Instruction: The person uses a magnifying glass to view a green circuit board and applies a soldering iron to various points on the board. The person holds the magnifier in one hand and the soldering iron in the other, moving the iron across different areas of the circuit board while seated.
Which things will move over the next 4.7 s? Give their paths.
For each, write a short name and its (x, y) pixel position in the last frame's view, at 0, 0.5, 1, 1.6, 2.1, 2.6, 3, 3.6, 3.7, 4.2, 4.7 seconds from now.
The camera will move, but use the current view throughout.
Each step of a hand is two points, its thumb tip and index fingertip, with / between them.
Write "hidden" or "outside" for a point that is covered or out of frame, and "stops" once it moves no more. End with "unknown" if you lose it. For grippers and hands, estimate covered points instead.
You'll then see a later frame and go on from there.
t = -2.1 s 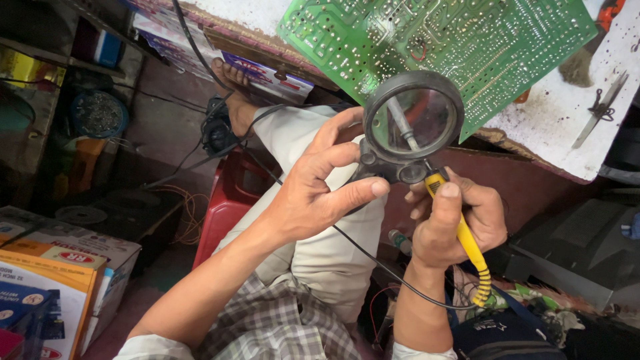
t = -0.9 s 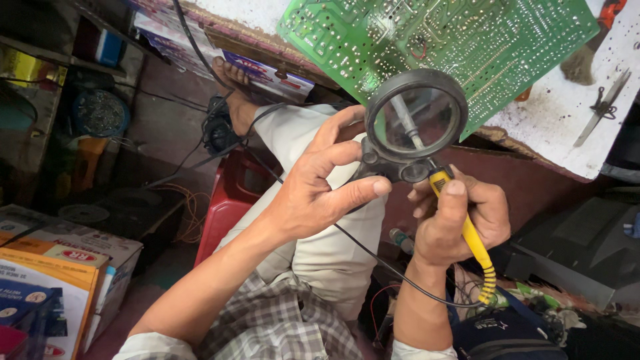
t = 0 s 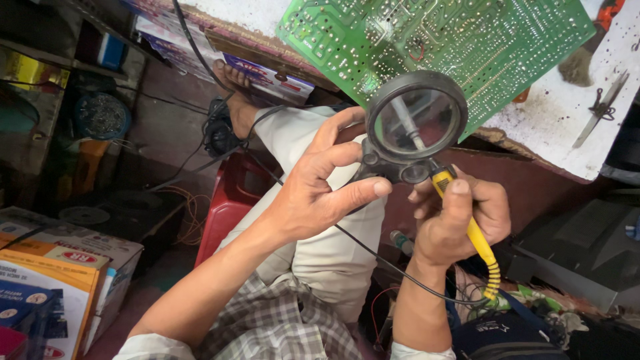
yellow soldering iron: (447, 188) (452, 192) (446, 187) (451, 189) (451, 186) (462, 188) (461, 189) (454, 189) (453, 188) (450, 190) (463, 195)
right hand: (466, 184)/(454, 183) (473, 187)/(458, 186) (465, 184)/(452, 184) (471, 186)/(456, 187) (472, 182)/(456, 186) (483, 184)/(470, 189) (483, 185)/(470, 190) (475, 185)/(464, 191) (475, 185)/(460, 190) (471, 188)/(458, 189) (486, 194)/(472, 194)

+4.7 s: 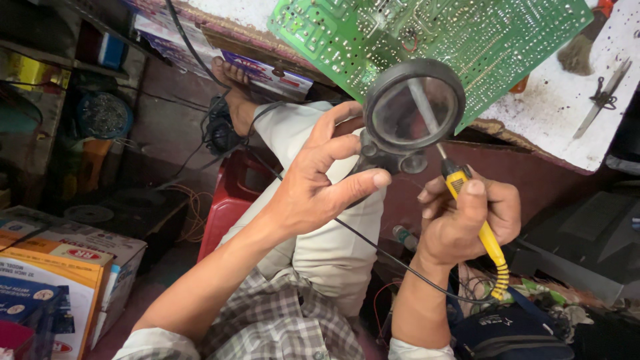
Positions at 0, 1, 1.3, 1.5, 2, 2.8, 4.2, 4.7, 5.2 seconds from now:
black magnifying glass: (407, 124) (409, 128) (409, 128) (407, 122) (392, 101) (403, 92) (417, 126) stops
yellow soldering iron: (459, 186) (463, 171) (469, 173) (468, 173) (468, 175) (471, 180) (483, 185) (466, 182) (462, 176)
left hand: (382, 186)/(384, 146) (385, 189)/(385, 153) (385, 190)/(385, 153) (383, 180)/(381, 147) (375, 161)/(376, 137) (382, 151)/(384, 129) (391, 183)/(393, 149) (390, 184)/(394, 145) (391, 186)/(396, 152)
right hand: (482, 184)/(468, 185) (484, 165)/(468, 170) (492, 168)/(474, 172) (489, 168)/(475, 172) (489, 170)/(476, 174) (493, 175)/(475, 177) (503, 183)/(489, 184) (486, 177)/(473, 181) (484, 172)/(470, 176)

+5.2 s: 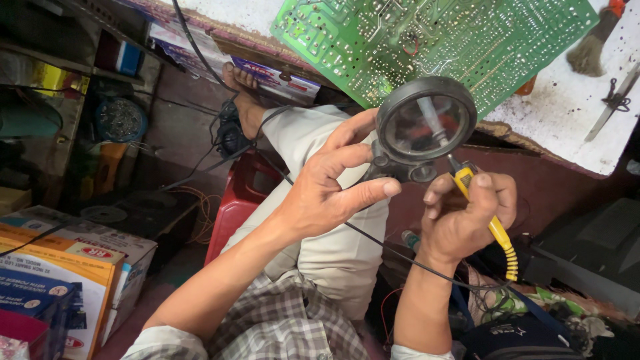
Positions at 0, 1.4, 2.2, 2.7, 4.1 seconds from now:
black magnifying glass: (417, 137) (415, 139) (405, 142) (403, 142) hidden
yellow soldering iron: (467, 183) (473, 193) (458, 189) (454, 185) (459, 185)
right hand: (489, 179)/(475, 183) (494, 189)/(479, 192) (477, 183)/(466, 185) (474, 180)/(462, 185) (480, 181)/(465, 186)

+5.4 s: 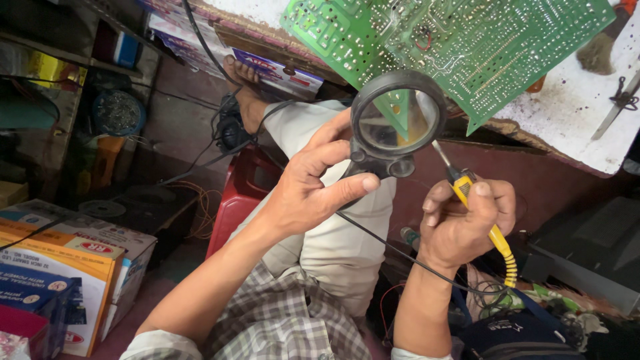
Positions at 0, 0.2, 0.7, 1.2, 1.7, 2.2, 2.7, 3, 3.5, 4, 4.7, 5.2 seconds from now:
black magnifying glass: (392, 133) (392, 133) (409, 129) stops
yellow soldering iron: (466, 191) (465, 191) (470, 191) (460, 179) (457, 175) (462, 179) (460, 176) (461, 176) (462, 179) stops
left hand: (372, 187)/(377, 156) (372, 187)/(376, 154) (383, 187)/(389, 152) stops
right hand: (485, 186)/(471, 193) (486, 187)/(472, 193) (490, 187)/(475, 190) (480, 172)/(466, 175) (477, 169)/(464, 173) (482, 172)/(469, 177) (480, 169)/(466, 173) (483, 169)/(468, 172) (482, 174)/(468, 177) (486, 173)/(472, 177) stops

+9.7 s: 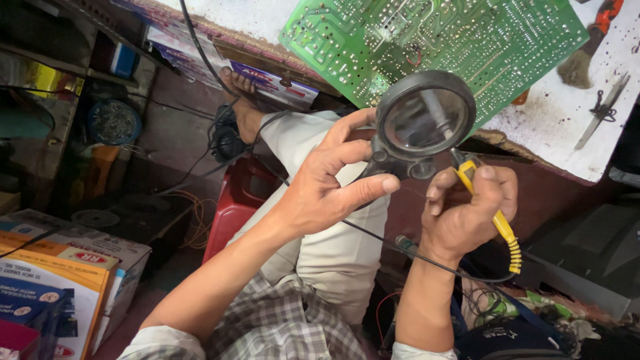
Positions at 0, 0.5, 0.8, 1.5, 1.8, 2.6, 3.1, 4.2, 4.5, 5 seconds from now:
yellow soldering iron: (471, 176) (472, 177) (476, 180) (476, 181) (472, 176) (475, 184) (479, 188) (478, 191) (471, 189) (465, 188)
right hand: (493, 171)/(477, 175) (494, 173)/(477, 176) (499, 176)/(483, 179) (497, 176)/(481, 179) (493, 172)/(477, 174) (497, 179)/(481, 182) (502, 185)/(488, 186) (501, 187)/(486, 190) (494, 185)/(478, 187) (487, 183)/(471, 188)

